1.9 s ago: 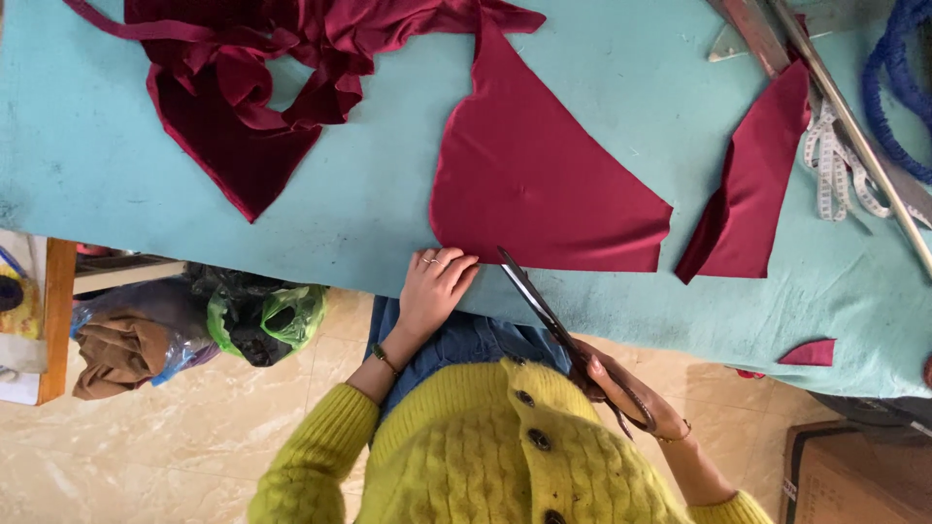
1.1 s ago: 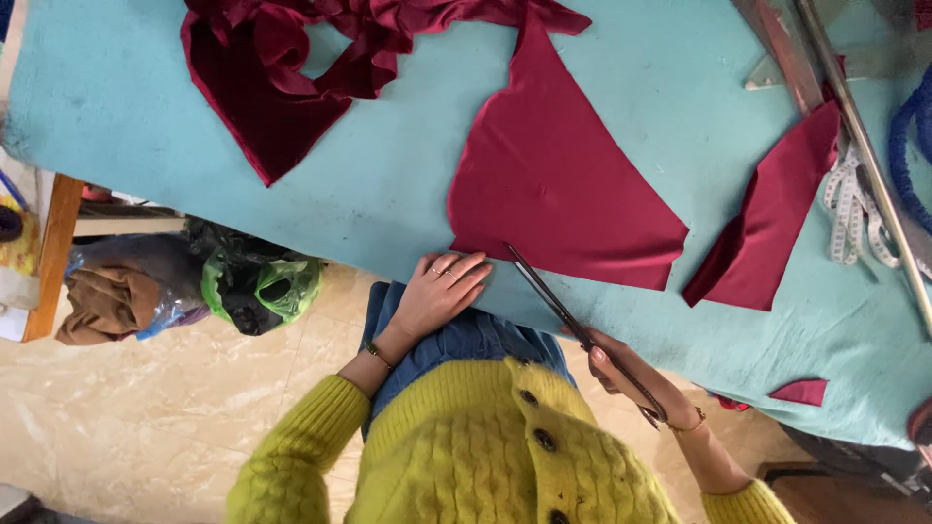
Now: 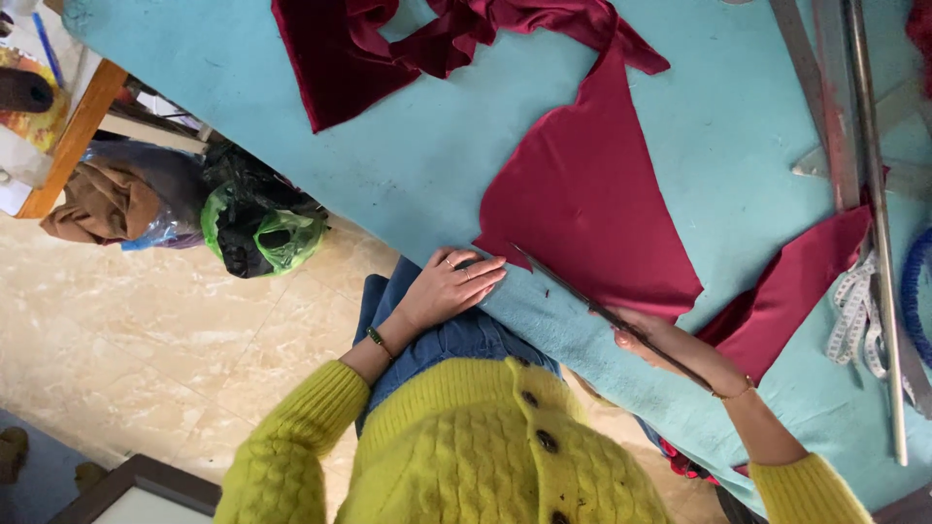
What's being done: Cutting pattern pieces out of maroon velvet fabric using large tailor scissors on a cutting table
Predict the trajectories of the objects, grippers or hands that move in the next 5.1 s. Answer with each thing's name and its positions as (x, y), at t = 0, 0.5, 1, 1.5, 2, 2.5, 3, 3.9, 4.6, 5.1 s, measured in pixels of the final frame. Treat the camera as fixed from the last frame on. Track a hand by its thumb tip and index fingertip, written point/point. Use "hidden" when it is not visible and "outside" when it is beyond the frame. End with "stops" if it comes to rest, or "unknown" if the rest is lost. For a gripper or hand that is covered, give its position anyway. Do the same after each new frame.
large tailor scissors: (612, 317) (600, 302) (586, 297) (554, 346) (558, 377) (625, 384) (725, 356) (728, 266) (716, 223) (687, 185)
small pointed maroon velvet scrap: hidden hidden (499, 249) (500, 268) (419, 164) (398, 127) stops
left hand: (492, 280)/(505, 272) (491, 281)/(504, 273) (491, 282)/(505, 273) (480, 262)/(471, 242) (419, 168)/(410, 173) (548, 289)/(572, 247) (653, 305)/(653, 284) (676, 270)/(669, 272) (679, 274)/(680, 264) (677, 272)/(678, 263)
right hand: (599, 330)/(589, 321) (595, 315)/(578, 298) (576, 308)/(558, 290) (565, 358)/(538, 350) (577, 417)/(538, 374) (644, 414)/(598, 396) (749, 380)/(698, 366) (745, 279)/(704, 249) (719, 238)/(693, 207) (694, 202)/(674, 179)

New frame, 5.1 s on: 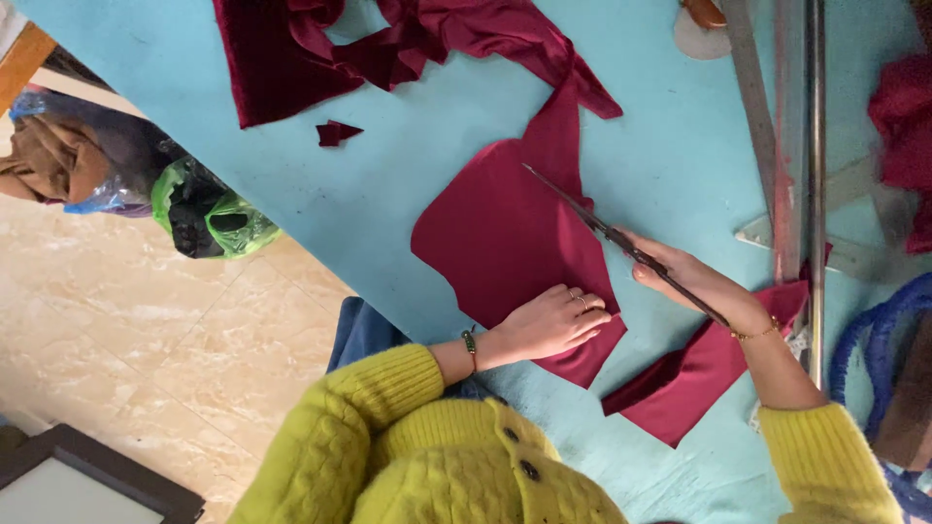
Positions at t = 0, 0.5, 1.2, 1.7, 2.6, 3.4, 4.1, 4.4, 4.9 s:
large tailor scissors: (620, 242) (617, 210) (608, 185) (674, 307) (495, 383) (522, 353) (506, 341) (501, 338) (462, 373)
wide maroon velvet pattern piece: (513, 250) (511, 251) (513, 256) (520, 268) (499, 265) stops
left hand: (600, 328)/(603, 318) (600, 330)/(608, 317) (596, 332)/(605, 321) (489, 306)/(499, 261) (387, 274)/(391, 264) (392, 279)/(398, 253) (392, 278)/(397, 251) (392, 278)/(396, 250) (369, 250)/(373, 228)
right hand: (620, 262)/(612, 232) (620, 233)/(596, 201) (608, 216)/(590, 180) (675, 328)/(661, 296) (505, 403)/(485, 373) (522, 369)/(511, 342) (508, 355)/(492, 334) (501, 353)/(486, 337) (449, 386)/(450, 346)

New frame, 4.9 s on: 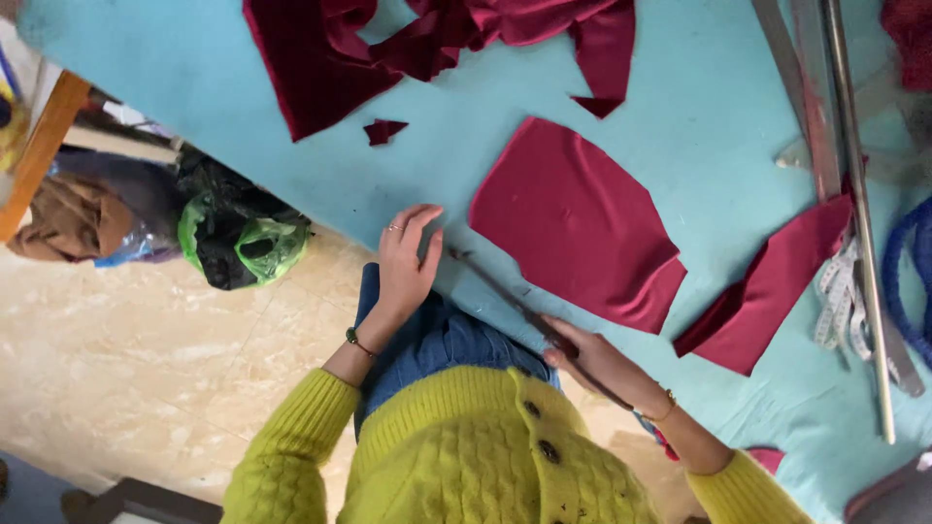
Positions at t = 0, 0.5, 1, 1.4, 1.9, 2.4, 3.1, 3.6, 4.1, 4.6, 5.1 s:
large tailor scissors: (550, 333) (568, 362) (665, 306) (853, 226) (700, 258) (724, 327) outside (699, 289) (666, 355) (642, 423) (621, 440)
wide maroon velvet pattern piece: (575, 223) (588, 223) (569, 240) (657, 227) (658, 213) (663, 277) (892, 126) (662, 207) (648, 223) (643, 220) (651, 224)
left hand: (441, 233)/(444, 210) (489, 189)/(493, 161) (528, 172)/(526, 154) (563, 208)/(561, 211) (553, 259)/(557, 256) (615, 312)/(629, 306) (851, 92)/(804, 119) (571, 260)/(573, 264) (539, 307)/(543, 306) (600, 351)/(623, 323) (599, 355)/(613, 347)
right hand: (543, 346)/(532, 311) (566, 379)/(549, 362) (647, 313)/(666, 321) (827, 242)/(866, 234) (678, 261)/(688, 255) (687, 330)/(692, 326) outside (666, 290)/(675, 289) (634, 359)/(641, 358) (629, 417)/(607, 425) (627, 453)/(595, 425)

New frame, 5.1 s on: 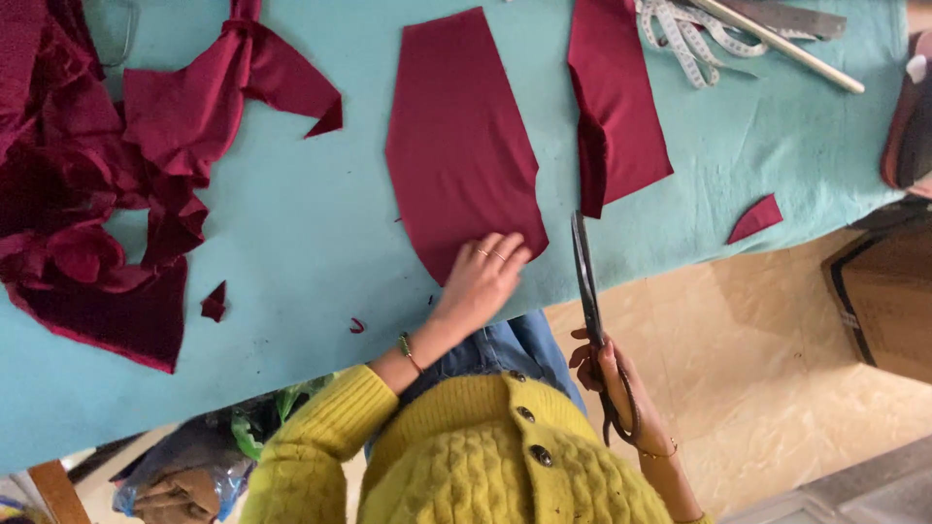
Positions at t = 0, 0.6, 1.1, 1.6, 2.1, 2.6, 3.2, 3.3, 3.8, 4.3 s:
large tailor scissors: (596, 335) (567, 361) (563, 341) (562, 326) (563, 329) (562, 321) (555, 314) (555, 315) (589, 315) (572, 335)
left hand: (527, 283)/(531, 266) (518, 257)/(532, 244) (525, 256)/(537, 249) (525, 252)/(537, 249) (526, 251)/(539, 248) (527, 249)/(544, 246) (529, 249)/(545, 244) (529, 248)/(545, 243) (529, 310)/(531, 299) (452, 290)/(451, 260)
right hand: (603, 344)/(572, 339) (584, 376)/(550, 355) (572, 350)/(544, 333) (566, 345)/(551, 328) (570, 334)/(544, 326) (564, 325)/(542, 318) (558, 317)/(535, 314) (556, 317)/(534, 313) (598, 308)/(564, 304) (578, 339)/(557, 325)

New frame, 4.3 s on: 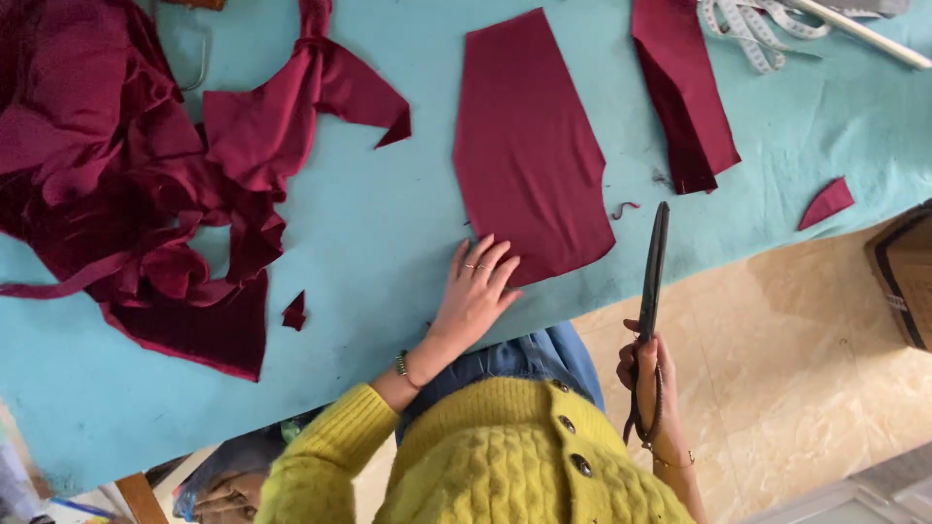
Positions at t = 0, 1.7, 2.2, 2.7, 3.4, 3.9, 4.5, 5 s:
large tailor scissors: (647, 332) (758, 82) stops
long ragged maroon velvet remnant: (265, 124) (265, 124) (265, 124) (265, 124) (265, 124) (265, 124) (52, 166) (245, 177)
right hand: (656, 335)/(630, 323) outside outside (859, 32)/outside (574, 216)/(580, 180) (594, 225)/(613, 189) (580, 183)/(591, 144) (563, 129)/(587, 86)

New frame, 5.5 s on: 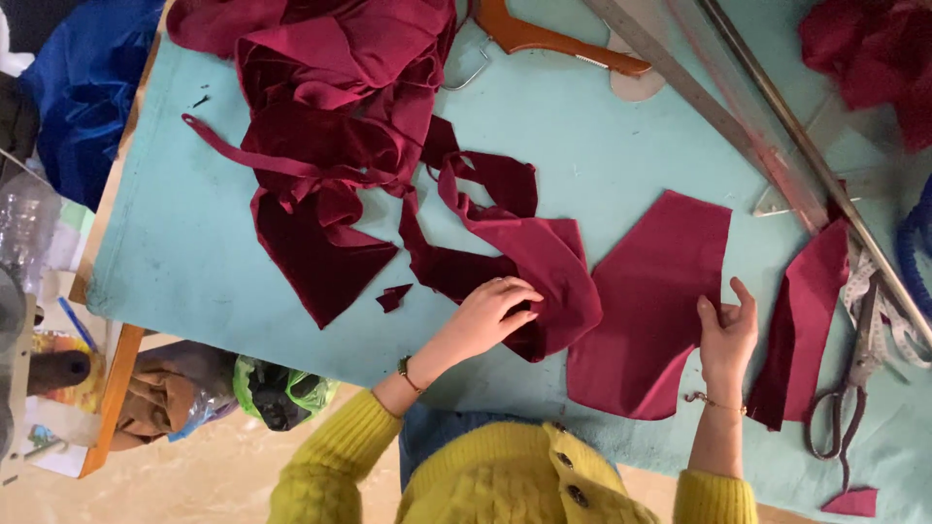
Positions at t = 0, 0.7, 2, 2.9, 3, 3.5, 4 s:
wide maroon velvet pattern piece: (652, 306) (649, 307) (651, 306) (767, 266) stops
long ragged maroon velvet remnant: (539, 277) (544, 275) (548, 280) (541, 276) (545, 281) (559, 296) (562, 296)
left hand: (535, 316)/(541, 304) (530, 308)/(532, 300) (563, 372)/(533, 328) (575, 307)/(588, 302) (565, 299)/(575, 294) (555, 306)/(560, 301) (549, 309)/(549, 305)
right hand: (708, 301)/(739, 282) (705, 300)/(730, 283) (698, 291)/(720, 268) (581, 321)/(562, 285) (581, 319)/(569, 298) (589, 324)/(591, 321) (581, 329)/(588, 319)

